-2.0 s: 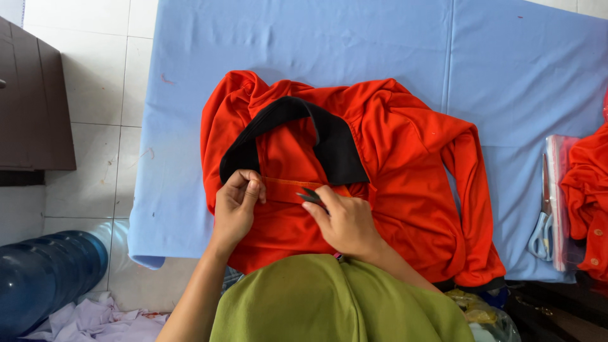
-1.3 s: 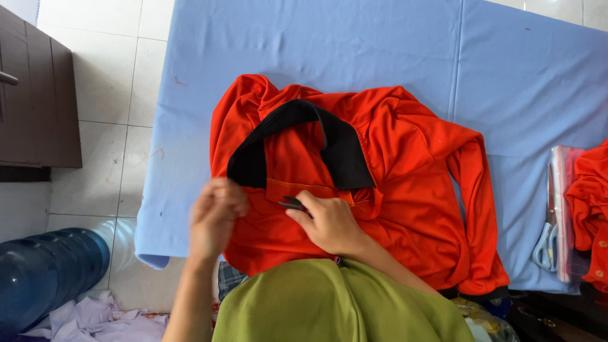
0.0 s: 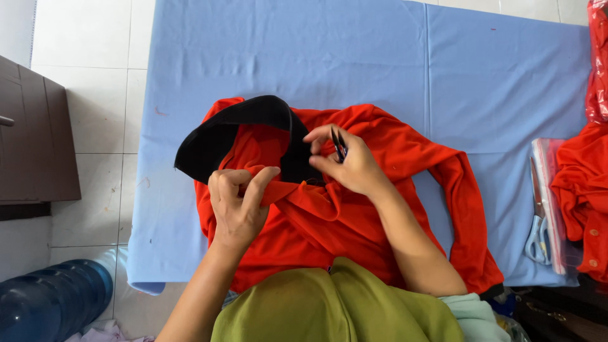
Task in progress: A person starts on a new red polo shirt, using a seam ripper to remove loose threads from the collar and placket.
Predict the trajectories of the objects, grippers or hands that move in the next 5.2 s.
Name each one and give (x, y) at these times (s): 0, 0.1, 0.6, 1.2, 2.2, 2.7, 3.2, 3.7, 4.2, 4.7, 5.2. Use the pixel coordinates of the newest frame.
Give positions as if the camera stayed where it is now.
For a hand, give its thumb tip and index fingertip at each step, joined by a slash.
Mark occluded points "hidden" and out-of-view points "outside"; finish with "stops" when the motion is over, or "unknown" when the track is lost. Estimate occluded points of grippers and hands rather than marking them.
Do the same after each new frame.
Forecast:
red polo shirt with black collar: (328, 204) (329, 207) (315, 196) stops
small black thread snips: (339, 145) (329, 174) (334, 169) (382, 197) (330, 195) (324, 199) (326, 192) (324, 194) (299, 189) (295, 183) (294, 182)
left hand: (243, 184)/(279, 173) (245, 182)/(283, 170) (190, 131)/(224, 123) (263, 222)/(263, 202) (292, 192)/(292, 190) (281, 189)/(282, 195) (294, 192)/(283, 183) (281, 183)/(281, 188) (280, 182)/(281, 184) (280, 184)/(282, 189) (280, 185)/(281, 191)
right hand: (314, 171)/(306, 155) (314, 183)/(287, 172) (324, 195)/(311, 175) (360, 206)/(357, 190) (311, 198)/(307, 197) (302, 203)/(303, 196) (305, 201)/(306, 194) (306, 201)/(306, 194) (296, 199)/(302, 196) stops

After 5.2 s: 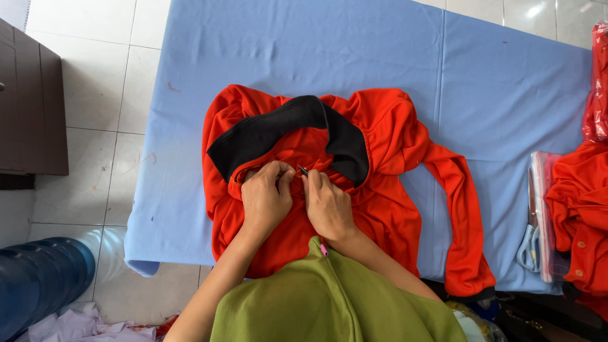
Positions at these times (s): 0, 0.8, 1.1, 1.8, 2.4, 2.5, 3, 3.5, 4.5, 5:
small black thread snips: (304, 172) (300, 175) (300, 175) (327, 174) (315, 189) (321, 178) (320, 182) (303, 180) (335, 175) (328, 176)
left hand: (290, 174)/(291, 181) (287, 173)/(288, 180) (286, 175)/(287, 182) (295, 187)/(292, 190) (289, 183)/(290, 187) (293, 183)/(295, 186) (297, 178)/(296, 182) (295, 179)/(294, 183) (207, 202)/(220, 205) (69, 274)/(62, 277)
right hand: (303, 185)/(312, 189) (299, 189)/(309, 192) (299, 186)/(309, 191) (320, 180)/(318, 187) (313, 197)/(320, 195) (317, 190)/(322, 193) (316, 190)/(322, 192) (303, 192)/(313, 193) (324, 179)/(326, 189) (312, 182)/(311, 179)

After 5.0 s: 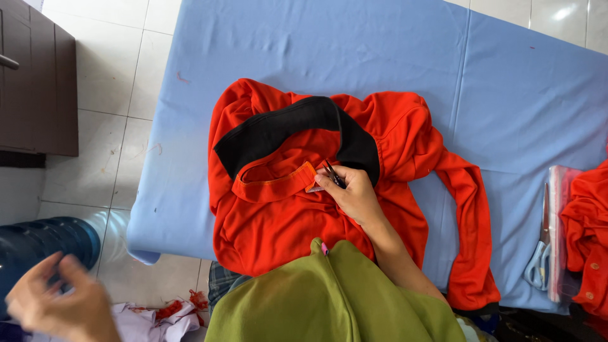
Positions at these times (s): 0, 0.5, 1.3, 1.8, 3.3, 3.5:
small black thread snips: (335, 177) (336, 181) (338, 178) (339, 182) (315, 184) (316, 181)
left hand: (69, 259)/(62, 261) (315, 179)/(313, 173) (280, 164)/(290, 173) (170, 210)/(166, 204) (301, 176)/(304, 179) (305, 179)/(307, 181)
right hand: (319, 182)/(318, 179) (320, 183)/(316, 181) (324, 183)/(320, 182) (319, 192)/(325, 195) (315, 196)/(322, 195) (316, 192)/(322, 191)

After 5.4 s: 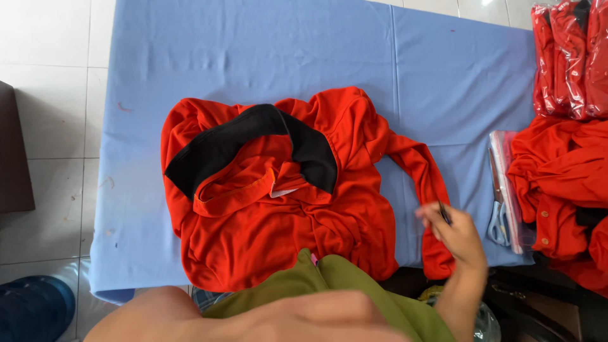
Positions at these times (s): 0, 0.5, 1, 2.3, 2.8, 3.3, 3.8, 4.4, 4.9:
red polo shirt with black collar: (290, 190) (286, 187) (290, 186) (273, 170) (273, 170) (300, 193) (367, 100) (339, 104) (336, 111)
small black thread snips: (445, 214) (388, 162) (414, 172) (490, 202) (474, 188) (392, 148) outside (437, 182) (491, 163)
right hand: (428, 213)/(419, 218) (381, 164)/(381, 173) (400, 168)/(398, 171) (480, 196)/(472, 208) (452, 183)/(455, 185) (385, 154)/(380, 148) outside (416, 186)/(423, 184) (471, 158)/(487, 153)

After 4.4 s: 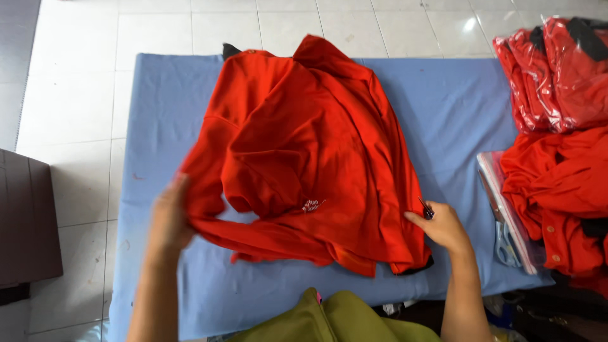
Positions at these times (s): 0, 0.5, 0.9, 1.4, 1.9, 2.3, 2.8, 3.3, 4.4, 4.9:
red polo shirt with black collar: (309, 157) (302, 165) (290, 173) (261, 188) (255, 185) (235, 197) (227, 202) (234, 199) (264, 179) (289, 154)
small black thread snips: (427, 209) (474, 185) (411, 212) (265, 260) (280, 237) (275, 252) (274, 256) (274, 251) (255, 277) (368, 235)
left hand: (185, 180)/(195, 181) (179, 219)/(147, 193) (164, 276)/(153, 252) (222, 271)/(215, 254) (210, 265)/(220, 269) (246, 281)/(227, 255) (246, 287)/(213, 266) (228, 280)/(235, 274) (100, 335)/(91, 308) (84, 302)/(72, 290)
right hand: (408, 215)/(415, 212) (454, 183)/(469, 176) (393, 204)/(396, 205) (238, 268)/(231, 254) (262, 253)/(260, 258) (257, 257)/(259, 276) (253, 257)/(268, 276) (257, 253)/(262, 276) (237, 295)/(238, 294) (342, 237)/(341, 235)

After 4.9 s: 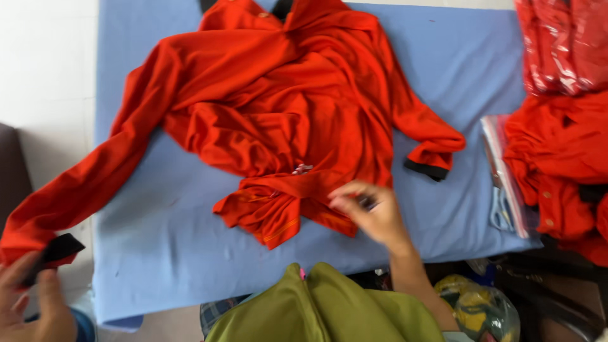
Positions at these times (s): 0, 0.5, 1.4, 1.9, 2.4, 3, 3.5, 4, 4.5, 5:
red polo shirt with black collar: (280, 114) (282, 108) (274, 114) (272, 115) (272, 115) (266, 114) stops
small black thread snips: (367, 202) (458, 175) (373, 198) (368, 205) (342, 203) (337, 196) (324, 193) (325, 198) (321, 200) (308, 208)
left hand: (56, 275)/(41, 264) (251, 213)/(259, 206) (329, 209)/(328, 217) (315, 207)/(313, 198) (307, 204)/(314, 202) (277, 188)/(288, 187) (291, 201)/(284, 187) (280, 200)/(286, 202) (283, 202)/(287, 203) (286, 203)/(289, 205)
right hand: (339, 204)/(338, 203) (443, 175)/(443, 189) (356, 197)/(346, 213) (355, 198)/(344, 210) (304, 205)/(327, 178) (319, 206)/(325, 196) (299, 201)/(300, 198) (300, 201)/(303, 199) (299, 202)/(299, 201) (299, 212)/(299, 204)

